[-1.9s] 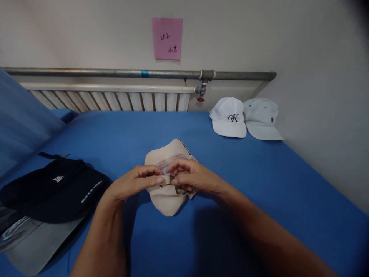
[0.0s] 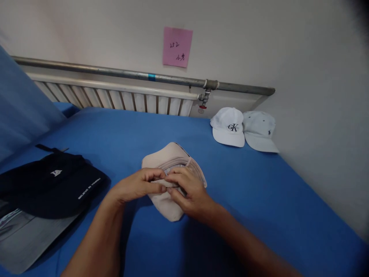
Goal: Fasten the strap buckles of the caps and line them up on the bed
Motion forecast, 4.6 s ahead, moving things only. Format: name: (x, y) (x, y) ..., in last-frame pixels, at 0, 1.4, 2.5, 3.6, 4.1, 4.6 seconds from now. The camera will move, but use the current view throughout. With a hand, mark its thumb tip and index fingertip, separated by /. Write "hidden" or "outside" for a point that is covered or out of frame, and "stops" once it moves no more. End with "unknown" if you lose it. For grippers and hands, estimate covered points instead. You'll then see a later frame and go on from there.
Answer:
left hand: (167, 190)/(167, 187) (166, 179)/(171, 168) (166, 180)/(169, 172) (165, 178)/(163, 172) (166, 178)/(162, 174) (165, 182)/(164, 173)
right hand: (172, 188)/(164, 181) (168, 190)/(164, 188) (172, 184)/(165, 190) (169, 184)/(167, 181) (168, 181)/(171, 182) (173, 183)/(171, 178)

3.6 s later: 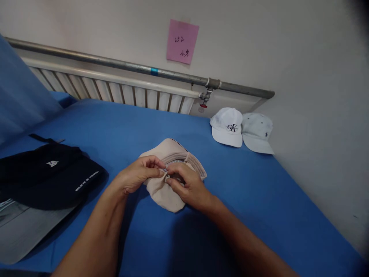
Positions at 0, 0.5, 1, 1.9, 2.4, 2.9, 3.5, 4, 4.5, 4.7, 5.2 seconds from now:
beige baseball cap: (171, 173) (171, 173) (173, 174) (177, 173) (177, 178) stops
left hand: (166, 173)/(163, 167) (166, 173)/(162, 169) (165, 176)/(164, 168) (173, 174)/(173, 169) (168, 175)/(167, 180) (173, 184)/(168, 184) (173, 184)/(173, 181) (171, 182)/(171, 172) (174, 177)/(172, 170) (173, 173)/(171, 169) (173, 171)/(169, 171)
right hand: (169, 179)/(167, 176) (167, 176)/(170, 177) (173, 178)/(171, 173) (182, 172)/(180, 170) (195, 178)/(193, 174) (194, 177)/(193, 177) (179, 183)/(179, 184) (179, 184)/(179, 186) (180, 185)/(178, 183) (181, 183)/(178, 182) (181, 182)/(179, 180)

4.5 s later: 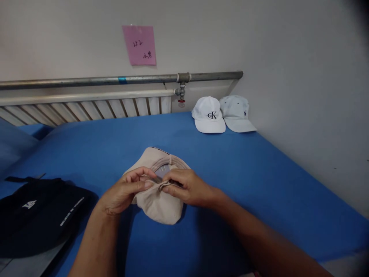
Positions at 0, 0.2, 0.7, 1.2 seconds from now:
left hand: (153, 184)/(153, 177) (153, 180)/(152, 176) (153, 178)/(151, 178) (162, 189)/(163, 191)

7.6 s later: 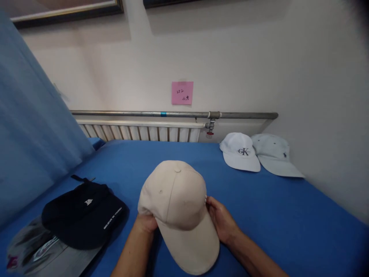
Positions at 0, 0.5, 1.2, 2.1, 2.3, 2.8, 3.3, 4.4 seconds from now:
beige baseball cap: (178, 209) (188, 193) (186, 186) (190, 195) (190, 186) (179, 175) (193, 160) (210, 151)
left hand: (158, 183)/(164, 182) (163, 183)/(170, 180) (167, 179)/(170, 178) (173, 194)/(173, 190) (176, 192)/(176, 184) (172, 186)/(167, 178) (176, 189)/(173, 182) (187, 192)/(178, 187)
right hand: (200, 197)/(198, 199) (209, 193)/(209, 196) (209, 187)/(207, 180) (214, 197)/(212, 189) (217, 187)/(216, 184) (211, 191)/(207, 193) (216, 182)/(218, 185) (222, 161)/(218, 162)

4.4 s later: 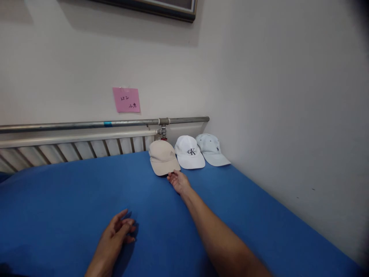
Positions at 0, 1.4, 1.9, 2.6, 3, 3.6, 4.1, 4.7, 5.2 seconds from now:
dark navy baseball cap: hidden hidden (82, 207) (138, 246) (129, 225) (139, 226) (136, 230) (123, 242) (131, 230)
left hand: (136, 217)/(129, 210) (114, 214)/(112, 213) (101, 208)/(109, 207) (116, 221)/(121, 202) (111, 216)/(107, 204) (134, 246)/(136, 233) (125, 262)/(130, 254) (112, 258)/(115, 256) (129, 242)/(130, 238)
right hand: (174, 166)/(172, 167) outside (126, 207)/(129, 212) (171, 186)/(168, 194) (157, 208)/(156, 194) (159, 214)/(153, 196) (192, 260)/(172, 258) (140, 254)/(131, 256) (139, 238)/(140, 242)

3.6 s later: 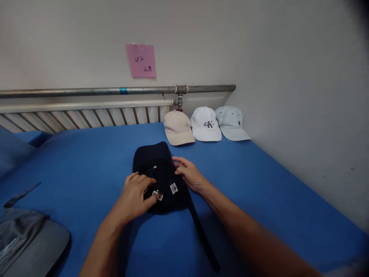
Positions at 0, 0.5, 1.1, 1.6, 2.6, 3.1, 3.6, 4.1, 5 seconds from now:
dark navy baseball cap: (159, 178) (158, 180) (153, 181) (156, 177) (157, 177) stops
left hand: (156, 191)/(157, 184) (149, 200)/(153, 196) (141, 194)/(143, 193) (153, 187)/(153, 185) (157, 187)/(157, 185) stops
right hand: (176, 172)/(171, 158) (204, 207)/(188, 202) (164, 194)/(156, 194) (161, 185)/(161, 188) (164, 188)/(166, 191) (164, 188)/(166, 191) (163, 188)/(163, 191) (165, 190)/(163, 187) (165, 192)/(162, 186)

